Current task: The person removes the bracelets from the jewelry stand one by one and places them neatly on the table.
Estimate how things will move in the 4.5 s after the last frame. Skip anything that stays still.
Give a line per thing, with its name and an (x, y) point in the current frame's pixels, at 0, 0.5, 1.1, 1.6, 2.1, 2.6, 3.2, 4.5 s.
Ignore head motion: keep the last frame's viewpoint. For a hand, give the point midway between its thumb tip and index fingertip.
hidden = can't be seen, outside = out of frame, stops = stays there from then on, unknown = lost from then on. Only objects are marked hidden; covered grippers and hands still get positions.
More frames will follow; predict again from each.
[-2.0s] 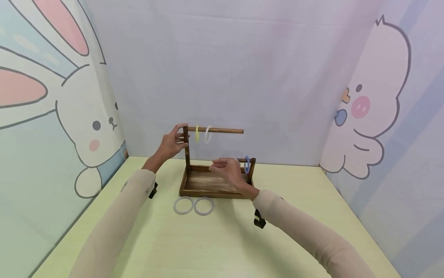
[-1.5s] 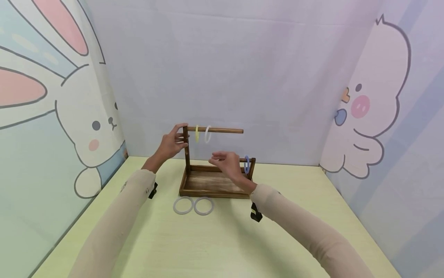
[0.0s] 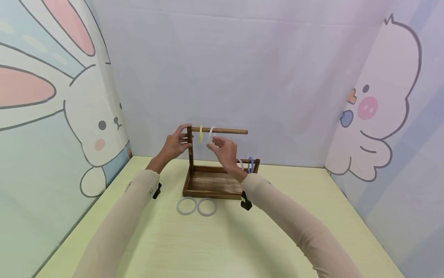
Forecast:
white translucent bracelet: (212, 135) (212, 135) (212, 135) (214, 135) (215, 136) (220, 136) (224, 136) (232, 136)
right hand: (208, 141) (207, 139) (207, 139) (212, 138) (218, 137) (223, 138) (229, 137) (238, 137)

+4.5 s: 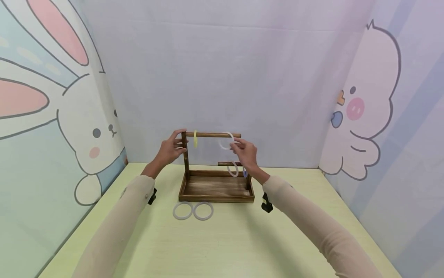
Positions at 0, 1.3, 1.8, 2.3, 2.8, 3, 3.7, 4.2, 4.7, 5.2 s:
white translucent bracelet: (226, 141) (238, 141) (243, 142) (241, 146) (235, 150) (233, 153) (228, 164) (228, 172) (226, 185) (225, 197)
right hand: (232, 141) (245, 142) (249, 143) (248, 148) (241, 151) (239, 155) (236, 165) (236, 173) (234, 186) (233, 198)

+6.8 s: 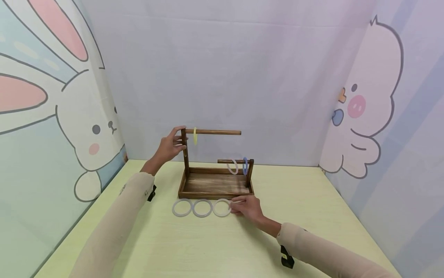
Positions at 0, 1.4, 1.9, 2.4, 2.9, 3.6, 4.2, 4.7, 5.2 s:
right hand: (231, 205) (232, 205) (229, 199) (223, 191) (217, 182) (211, 172) (206, 165) (204, 159) (202, 153)

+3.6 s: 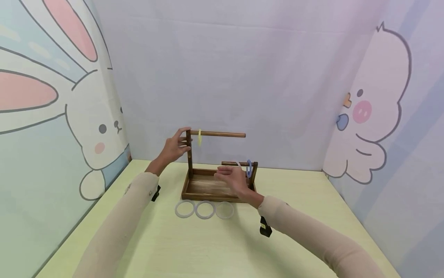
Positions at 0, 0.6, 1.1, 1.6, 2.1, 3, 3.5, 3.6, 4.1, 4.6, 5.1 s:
right hand: (215, 174) (210, 167) (208, 160) (207, 154) (203, 149) (199, 142) (197, 141) (197, 141) (199, 140) (205, 140) (212, 140)

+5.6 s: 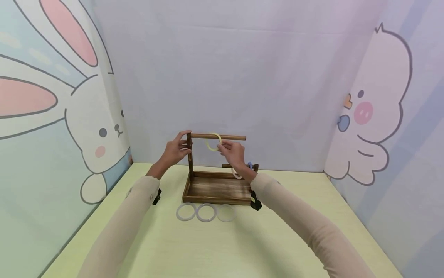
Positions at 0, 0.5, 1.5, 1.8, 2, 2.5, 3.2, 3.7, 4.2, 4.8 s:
yellow bracelet: (214, 142) (221, 143) (239, 143) (241, 143) (241, 143) (245, 144) (249, 150) (250, 157) (248, 169) (246, 188)
right hand: (218, 144) (226, 144) (244, 145) (247, 145) (247, 145) (252, 146) (256, 152) (258, 158) (257, 171) (255, 189)

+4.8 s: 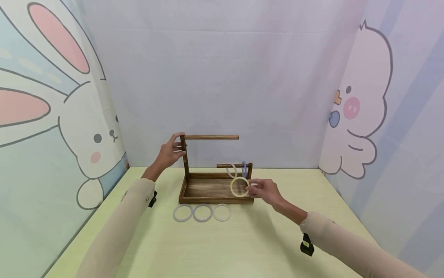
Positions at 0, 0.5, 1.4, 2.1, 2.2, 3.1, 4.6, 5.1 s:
yellow bracelet: (240, 187) (240, 199) (241, 210) stops
right hand: (249, 187) (249, 200) (249, 211) (249, 211) (248, 212) (251, 206) (237, 182) (233, 180)

